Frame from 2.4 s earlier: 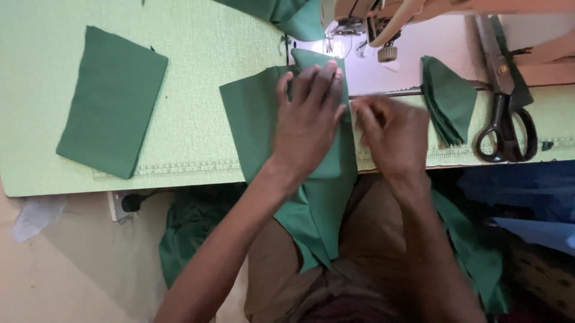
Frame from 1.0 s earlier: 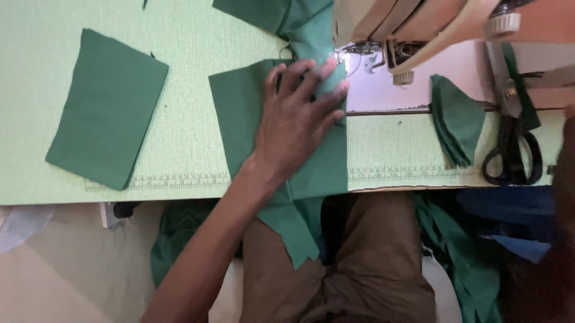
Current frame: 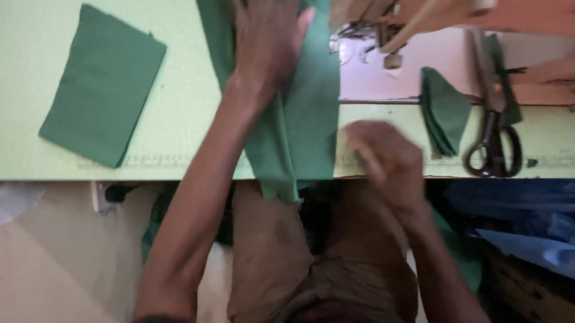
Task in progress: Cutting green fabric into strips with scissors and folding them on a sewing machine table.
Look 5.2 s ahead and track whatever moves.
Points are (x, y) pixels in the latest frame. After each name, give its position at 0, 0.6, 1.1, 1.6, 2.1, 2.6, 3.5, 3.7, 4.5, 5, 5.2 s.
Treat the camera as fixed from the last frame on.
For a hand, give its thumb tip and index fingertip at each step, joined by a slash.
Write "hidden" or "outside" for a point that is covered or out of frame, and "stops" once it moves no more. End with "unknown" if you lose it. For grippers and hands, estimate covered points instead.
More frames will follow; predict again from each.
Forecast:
green fabric panel: (273, 100) (270, 76) (269, 75) (268, 79) (268, 79) (268, 79) (268, 79) (270, 84) (286, 103) (285, 78) (284, 67)
small white label: hidden hidden hidden hidden (384, 82) (390, 78) (324, 102) (323, 102) (330, 68) (327, 42) (325, 29)
right hand: (356, 142)/(351, 133) (392, 70)/(381, 50) (411, 60)/(410, 60) (392, 75)/(400, 73) (385, 79)/(395, 80) (397, 79)/(400, 79) (334, 97)/(337, 107) (334, 97)/(340, 106) (347, 86)/(339, 73) (373, 158)/(371, 156) (442, 132)/(455, 132)

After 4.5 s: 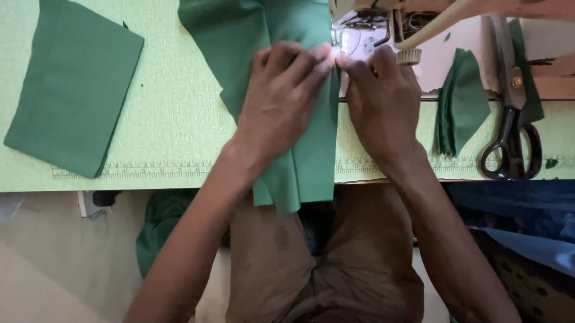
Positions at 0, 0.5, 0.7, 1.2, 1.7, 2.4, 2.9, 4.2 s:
green fabric panel: (283, 94) (281, 66) (280, 53) (277, 69) (277, 69) (277, 69) (287, 72) (278, 33)
small curved green fabric piece: hidden hidden hidden (451, 133) (346, 163) (327, 130) (331, 129) (330, 69)
small white label: (333, 54) (330, 23) (329, 7) (327, 8) hidden hidden hidden hidden
right hand: (352, 74)/(343, 59) (382, 157)/(380, 155) (458, 125)/(473, 126) (471, 139)/(471, 143) (361, 162)/(360, 160) (335, 146)/(341, 157) (350, 139)/(345, 136) (354, 82)/(351, 43)

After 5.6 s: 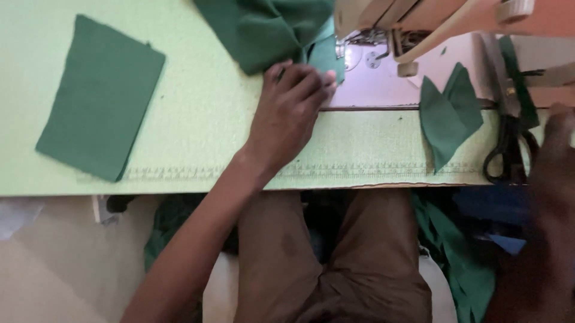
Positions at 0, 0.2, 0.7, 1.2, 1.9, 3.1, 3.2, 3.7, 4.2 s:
green fabric panel: (274, 31) (270, 13) outside (299, 26) stops
green fabric panel: (102, 97) (102, 97) (102, 97) (98, 95) (109, 87) (254, 185) (264, 202) (292, 170) (289, 159)
small curved green fabric piece: (464, 96) (464, 96) (464, 96) (464, 96) (471, 102) (505, 106) stops
small curved green fabric piece: hidden hidden hidden hidden hidden (465, 117) (465, 117) (465, 117) (452, 119)
left hand: (320, 89)/(334, 85) (320, 70)/(332, 55) outside (147, 76)/(130, 72) (138, 69)/(135, 71) (173, 100)/(208, 78) (180, 86)/(206, 57) (304, 80)/(319, 58) (424, 146)/(443, 127)

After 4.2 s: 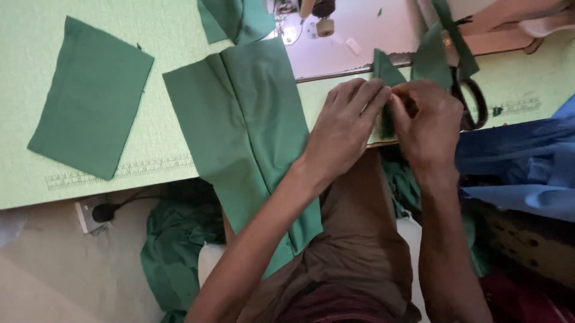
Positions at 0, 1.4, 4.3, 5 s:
green fabric panel: (250, 144) (256, 153) hidden (220, 79)
small curved green fabric piece: (387, 81) (271, 58) hidden hidden
left hand: (373, 112)/(387, 91) (268, 43)/(261, 32) unknown
right hand: (392, 90)/(393, 87) (296, 88)/(289, 88) (345, 39)/(359, 37) (308, 72)/(308, 76)

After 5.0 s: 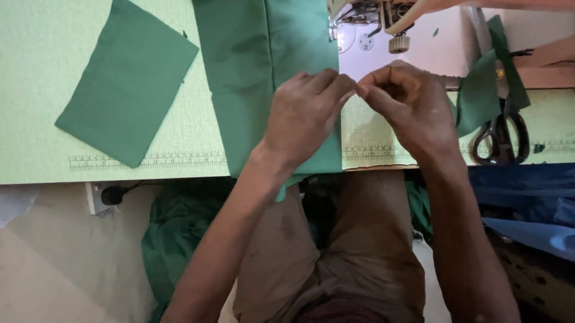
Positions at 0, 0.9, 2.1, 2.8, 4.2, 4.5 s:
green fabric panel: (270, 81) (266, 78) (283, 71) (276, 78) (271, 88) (272, 76)
small curved green fabric piece: hidden (436, 113) (446, 108) (377, 145) (328, 123) (328, 112)
small white label: (355, 90) (323, 82) (328, 7) (328, 11) hidden hidden
left hand: (352, 87)/(349, 89) (321, 108)/(328, 81) (301, 7)/outside (372, 134)/(353, 149) (326, 119)/(332, 98) (333, 121)/(336, 89)
right hand: (362, 86)/(359, 90) (338, 73)/(339, 84) (436, 130)/(441, 124) (385, 159)/(398, 146) (348, 120)/(347, 114) (351, 83)/(340, 72)

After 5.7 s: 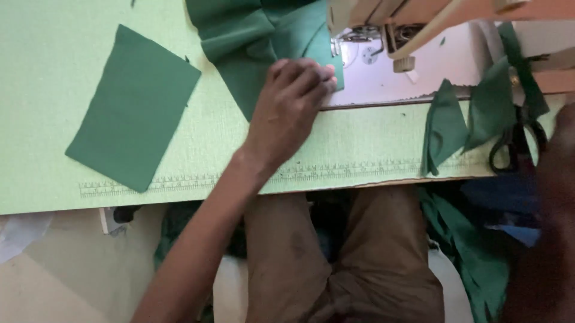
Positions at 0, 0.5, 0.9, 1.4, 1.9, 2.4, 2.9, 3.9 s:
green fabric panel: (270, 45) (237, 47) (241, 42) (262, 41) stops
green fabric panel: (134, 108) (134, 108) (134, 108) (125, 99) (250, 162) (274, 201) (305, 173) (294, 162)
small curved green fabric piece: (445, 126) (445, 126) (445, 126) (445, 126) (445, 126) (445, 126) (445, 126) (518, 119)
left hand: (328, 91)/(333, 85) (308, 49)/(322, 49) (292, 70)/(319, 59) (167, 91)/(158, 98) (276, 183)/(274, 171) (224, 91)/(242, 65) (336, 131)/(334, 84) (445, 141)/(448, 127)

